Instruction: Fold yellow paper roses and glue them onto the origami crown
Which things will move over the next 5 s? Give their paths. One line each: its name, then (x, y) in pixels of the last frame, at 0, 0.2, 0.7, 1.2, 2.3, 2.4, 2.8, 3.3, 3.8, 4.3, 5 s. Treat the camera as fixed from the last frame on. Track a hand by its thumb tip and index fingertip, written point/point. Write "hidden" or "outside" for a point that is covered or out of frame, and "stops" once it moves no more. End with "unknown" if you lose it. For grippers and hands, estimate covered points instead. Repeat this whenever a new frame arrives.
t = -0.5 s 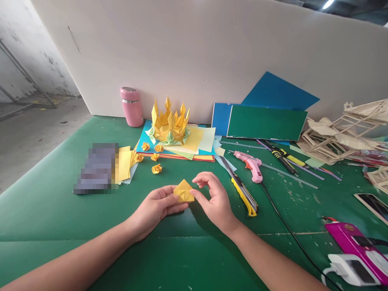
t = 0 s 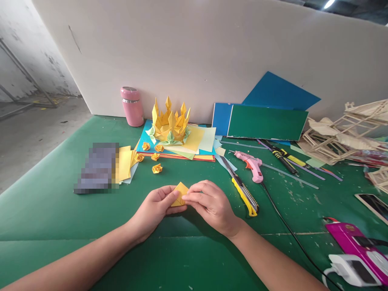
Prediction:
left hand: (185, 189)/(187, 197) (183, 189)/(187, 197) (186, 190)/(189, 198) (189, 193)/(190, 199) (188, 196)/(182, 189) (188, 196)/(182, 190) (187, 196)/(182, 191) (184, 195)/(180, 195) (187, 200)/(182, 203) (180, 193)/(169, 189) (183, 197)/(175, 198)
right hand: (188, 199)/(181, 202) (188, 200)/(182, 204) (187, 198)/(185, 204) (189, 197)/(190, 204) (187, 193)/(190, 196) (188, 192)/(190, 196) (186, 194)/(189, 198) (186, 196)/(187, 200) (182, 201)/(187, 205) (184, 206)/(188, 202) (181, 214)/(190, 204)

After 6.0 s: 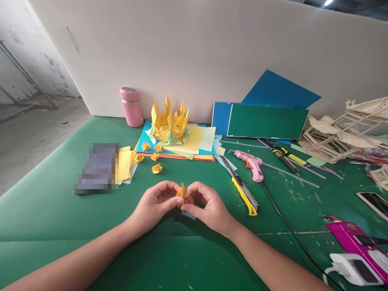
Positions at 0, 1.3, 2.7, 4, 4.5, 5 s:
small folded yellow paper: (182, 194) (181, 196) (179, 204) (181, 193) stops
left hand: (187, 199)/(181, 194) (179, 198)/(179, 197) (183, 194)/(176, 200) (184, 190)/(171, 189) (182, 188)/(180, 189) (182, 192)/(182, 189)
right hand: (180, 208)/(187, 202) (190, 196)/(187, 196) (183, 201)/(188, 205) (184, 193)/(184, 192) (189, 196)/(183, 193) (190, 202)/(184, 198)

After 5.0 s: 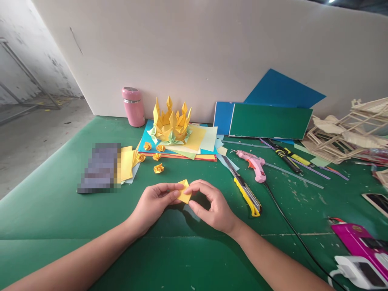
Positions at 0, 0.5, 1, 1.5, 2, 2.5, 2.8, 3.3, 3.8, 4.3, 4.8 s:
left hand: (185, 192)/(184, 189) (183, 193)/(185, 188) (188, 199)/(187, 192) (188, 198)/(187, 192) (189, 199)/(186, 189) (189, 196)/(185, 190) (187, 197)/(185, 190) (187, 196)/(184, 185) (188, 197)/(180, 187) (189, 197)/(182, 196) (190, 197)/(175, 190)
right hand: (192, 202)/(186, 198) (189, 200)/(187, 201) (188, 193)/(193, 200) (189, 194)/(194, 199) (186, 194)/(195, 197) (185, 195)/(195, 197) (186, 195)/(195, 194) (187, 195)/(198, 195) (186, 199)/(187, 179) (190, 195)/(181, 182) (190, 192)/(191, 192)

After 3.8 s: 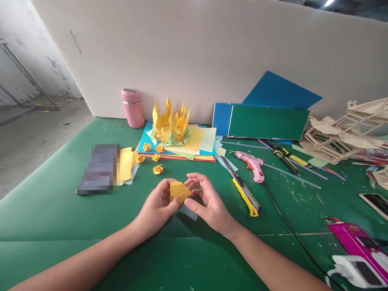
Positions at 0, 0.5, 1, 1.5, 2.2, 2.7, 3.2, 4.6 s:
left hand: (187, 197)/(179, 188) (188, 197)/(182, 197) (189, 197)/(174, 191) (190, 197)/(180, 193) (190, 197)/(185, 192) (189, 202)/(185, 189) (188, 202)/(183, 190) (186, 202)/(175, 192)
right hand: (185, 200)/(186, 180) (189, 195)/(180, 183) (189, 192)/(191, 193) (189, 194)/(191, 195) (190, 198)/(188, 200) (185, 198)/(190, 197) (184, 200)/(190, 197) (184, 199)/(185, 202)

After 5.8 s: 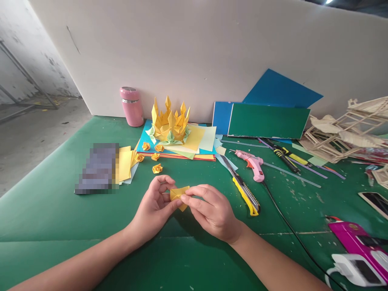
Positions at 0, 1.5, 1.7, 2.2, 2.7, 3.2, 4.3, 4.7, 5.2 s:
left hand: (186, 198)/(172, 186) (179, 198)/(170, 192) (178, 198)/(169, 192) (178, 199)/(173, 195) (177, 199)/(171, 193) (184, 197)/(170, 188) (183, 188)/(185, 187) (186, 192)/(187, 186) (189, 197)/(190, 189)
right hand: (194, 202)/(179, 200) (193, 192)/(185, 193) (190, 194)/(187, 197) (189, 198)/(188, 201) (185, 200)/(185, 202) (185, 197)/(188, 202) (187, 199)/(178, 198) (186, 194)/(188, 200) (185, 195)/(191, 203)

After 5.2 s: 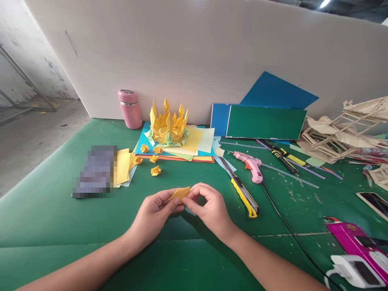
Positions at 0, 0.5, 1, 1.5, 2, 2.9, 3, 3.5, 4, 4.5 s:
small folded yellow paper: (181, 194) (180, 195) (179, 195) (178, 196) (180, 196) (181, 202) (182, 203) (182, 205) (178, 207) (178, 206)
left hand: (186, 200)/(188, 192) (186, 204)/(188, 194) (186, 203)/(185, 192) (185, 199)/(176, 189) (185, 196)/(178, 196) (185, 198)/(171, 198) (185, 198)/(174, 200) (184, 202)/(179, 200) (185, 205)/(178, 195) (185, 204)/(174, 193)
right hand: (184, 198)/(189, 206) (184, 199)/(190, 207) (182, 198)/(190, 198) (182, 199)/(184, 197) (184, 202)/(182, 195) (186, 198)/(183, 202) (186, 199)/(183, 201) (183, 198)/(187, 200) (181, 202)/(183, 206) (182, 200)/(180, 204)

